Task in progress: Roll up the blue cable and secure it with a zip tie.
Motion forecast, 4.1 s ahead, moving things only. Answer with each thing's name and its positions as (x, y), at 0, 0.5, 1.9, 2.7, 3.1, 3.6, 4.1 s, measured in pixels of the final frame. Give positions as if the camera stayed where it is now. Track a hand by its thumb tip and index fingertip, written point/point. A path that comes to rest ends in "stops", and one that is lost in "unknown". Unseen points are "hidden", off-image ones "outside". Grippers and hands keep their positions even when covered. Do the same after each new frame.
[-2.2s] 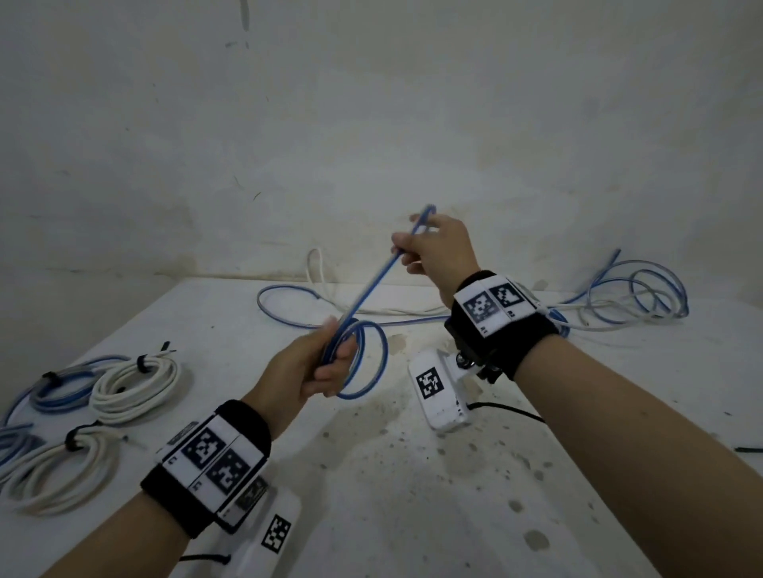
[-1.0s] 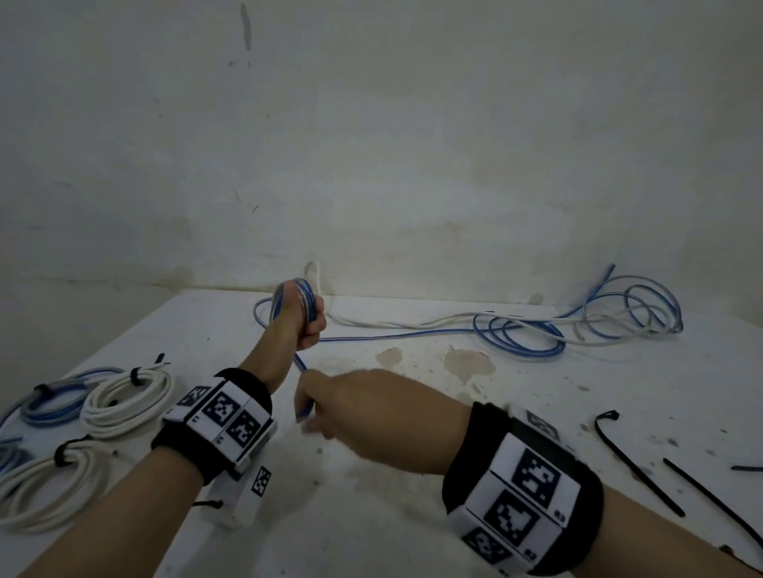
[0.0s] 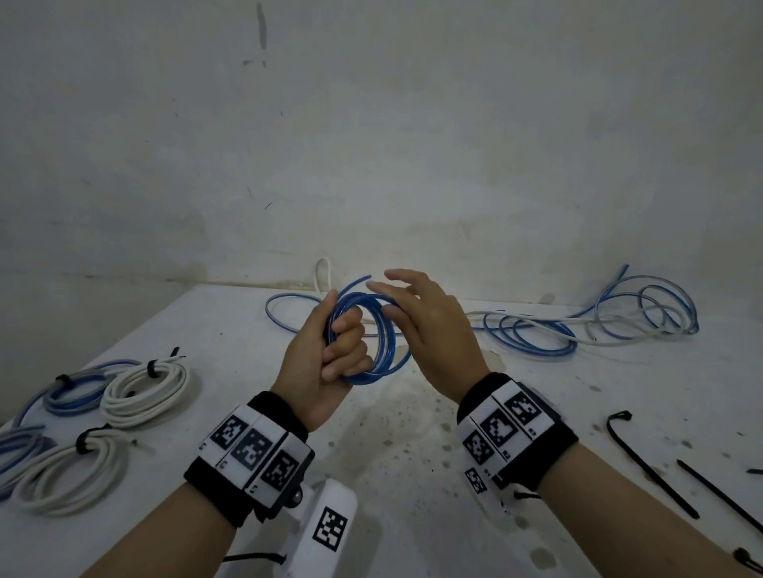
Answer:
blue cable: (368, 337) (361, 367) (499, 363) (394, 345) (386, 360) (371, 366) (380, 379)
black zip tie: (644, 464) (644, 464) (683, 476) (444, 403) (393, 344) (376, 335) (387, 346)
left hand: (334, 288)/(339, 332) (358, 296)/(341, 358) (498, 311)/(486, 341) (386, 295)/(380, 312) (367, 305)/(370, 314) (371, 313)/(374, 308) (380, 321)/(384, 332)
right hand: (381, 305)/(369, 285) (363, 335)/(339, 311) (612, 445)/(660, 448) (427, 378)/(429, 378) (405, 340)/(411, 336) (380, 354)/(386, 349) (386, 327)/(387, 313)

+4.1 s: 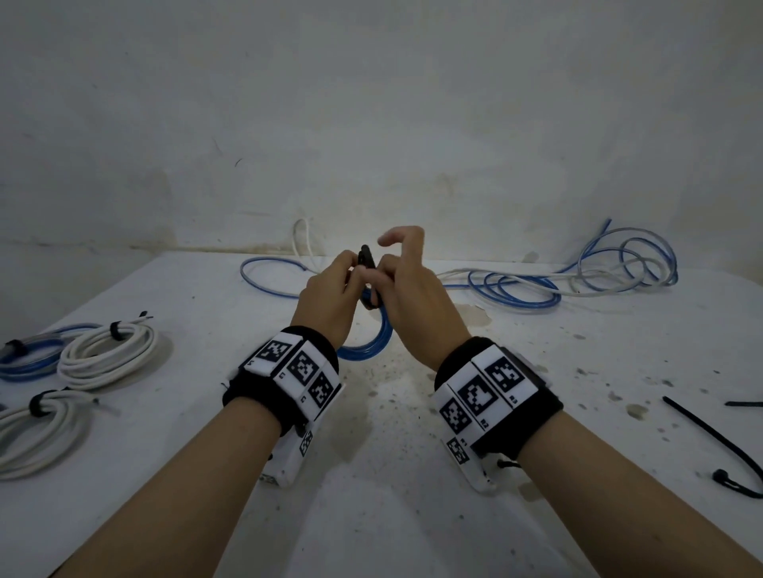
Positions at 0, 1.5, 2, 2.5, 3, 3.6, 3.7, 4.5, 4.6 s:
blue cable: (362, 328) (367, 331) (371, 331) (377, 332) (396, 331) (404, 308) (401, 302) (223, 251) (186, 250)
black zip tie: (367, 268) (380, 279) (382, 278) (392, 292) (420, 280) (420, 235) (415, 229) (194, 199) (153, 199)
left hand: (361, 266)/(366, 279) (368, 272)/(383, 289) (371, 270)/(384, 293) (380, 271)/(399, 294) (411, 281)/(415, 306) (432, 280)/(425, 254) (428, 280)/(425, 254) (223, 211)/(203, 198) (180, 206)/(161, 198)
right hand: (367, 268)/(369, 253) (382, 271)/(389, 274) (383, 273)/(390, 277) (383, 259)/(396, 287) (410, 257)/(433, 262) (410, 202)/(421, 209) (406, 197)/(416, 207) (221, 215)/(226, 218) (189, 230)/(188, 207)

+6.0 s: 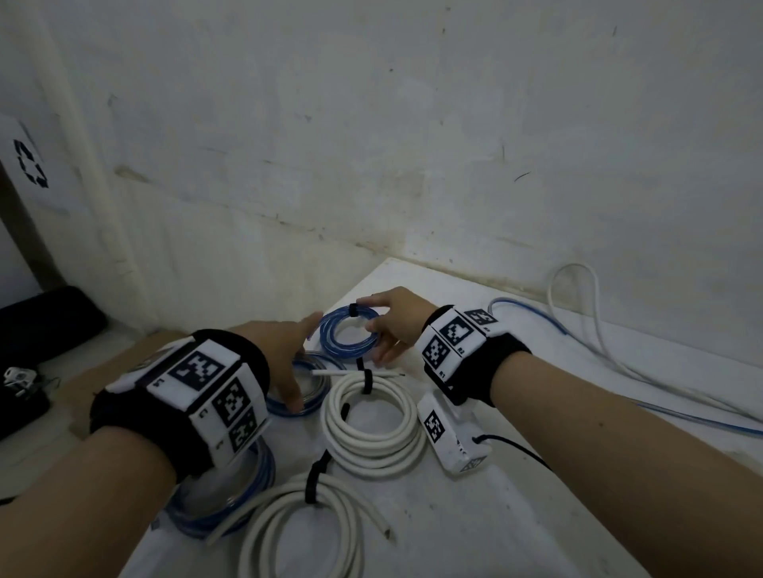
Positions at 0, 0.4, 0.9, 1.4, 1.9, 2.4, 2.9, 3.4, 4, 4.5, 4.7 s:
blue cable: (351, 333) (352, 334) (354, 334) (356, 309) (341, 344) stops
black zip tie: (353, 310) (357, 312) (358, 308) (354, 281) (351, 319) stops
pale blue translucent cable: (674, 411) (674, 411) (674, 411) (674, 411) (588, 368) (520, 334) (557, 354) (702, 349) outside (713, 324) (623, 317)
left hand: (302, 405)/(319, 312) (306, 405)/(325, 328) (337, 322)/(325, 293) (345, 285)/(345, 292) (342, 312)/(336, 301) (464, 306)/(444, 319) outside outside unknown
right hand: (367, 323)/(357, 304) (354, 346)/(359, 306) (372, 321)/(361, 302) (356, 279)/(362, 292) (415, 307)/(431, 307) (573, 343)/(569, 340) outside outside unknown

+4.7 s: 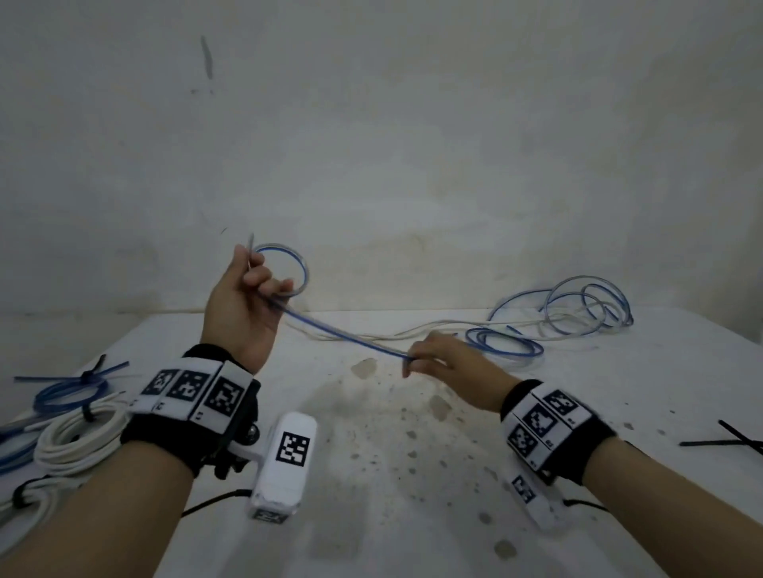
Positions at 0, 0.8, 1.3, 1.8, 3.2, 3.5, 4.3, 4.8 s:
pale blue translucent cable: (298, 304) (349, 355) (331, 339) (294, 340) (250, 350) (224, 336) (241, 318) (317, 372)
left hand: (240, 244)/(255, 258) (315, 310)/(319, 337) (319, 322)/(336, 339) (267, 301)/(274, 310) (220, 320)/(241, 333) (205, 297)/(211, 308) (236, 287)/(247, 300) (301, 332)/(326, 385)
right hand: (408, 361)/(406, 377) (425, 274)/(435, 294) (369, 326)/(362, 318) (365, 357)/(343, 368) (304, 314)/(295, 317) (296, 372)/(261, 359) (414, 351)/(438, 373) (398, 277)/(386, 288)

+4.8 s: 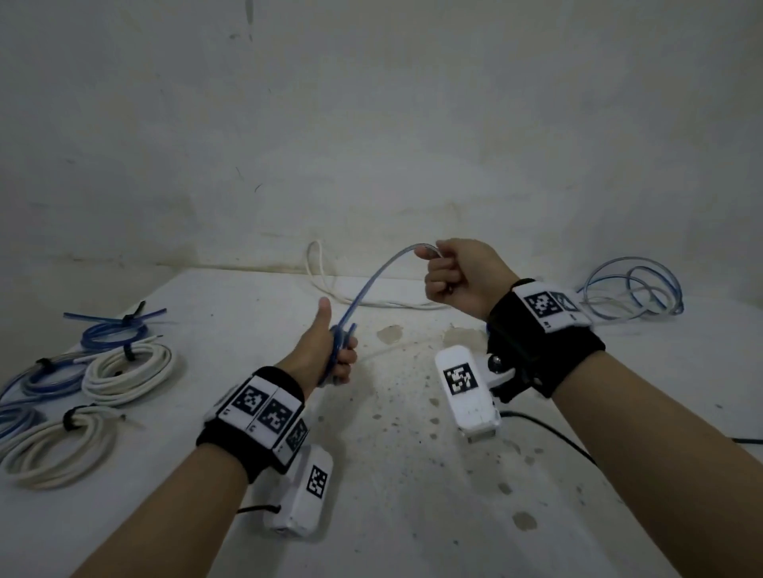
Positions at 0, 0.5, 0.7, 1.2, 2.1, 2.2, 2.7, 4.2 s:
pale blue translucent cable: (346, 330) (290, 297) (296, 281) (323, 301) (339, 354) (350, 357) (376, 359) (385, 318)
left hand: (330, 291)/(353, 345) (239, 243)/(291, 269) (264, 237)/(278, 251) (314, 260)/(280, 292) (348, 335)/(337, 347) (349, 337)/(350, 346) (376, 314)/(365, 294) (368, 295)/(380, 288)
right hand: (434, 240)/(422, 250) (344, 347)/(347, 367) (351, 353)/(364, 368) (381, 293)/(389, 298) (354, 343)/(327, 309) (362, 343)/(333, 303) (385, 329)/(380, 326) (395, 302)/(396, 297)

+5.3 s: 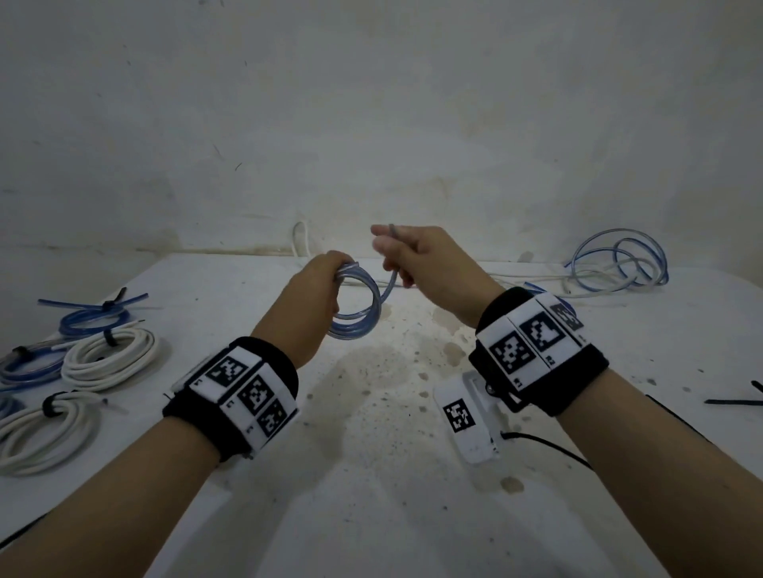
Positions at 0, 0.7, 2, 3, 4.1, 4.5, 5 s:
pale blue translucent cable: (355, 301) (333, 305) (364, 313) (543, 316) (366, 306) (368, 305) (369, 329)
black zip tie: (675, 415) (675, 415) (675, 415) (731, 453) (434, 278) (372, 275) (391, 298)
left hand: (330, 273)/(354, 267) (315, 273)/(330, 270) (350, 265)/(357, 280) (550, 268)/(557, 264) (362, 263)/(352, 252) (359, 265)/(379, 270) (366, 284)/(375, 305)
right hand: (371, 249)/(367, 232) (357, 287)/(351, 268) (369, 277)/(354, 267) (676, 418)/(708, 418) (385, 276)/(397, 290) (374, 288)/(379, 292) (383, 276)/(397, 258)

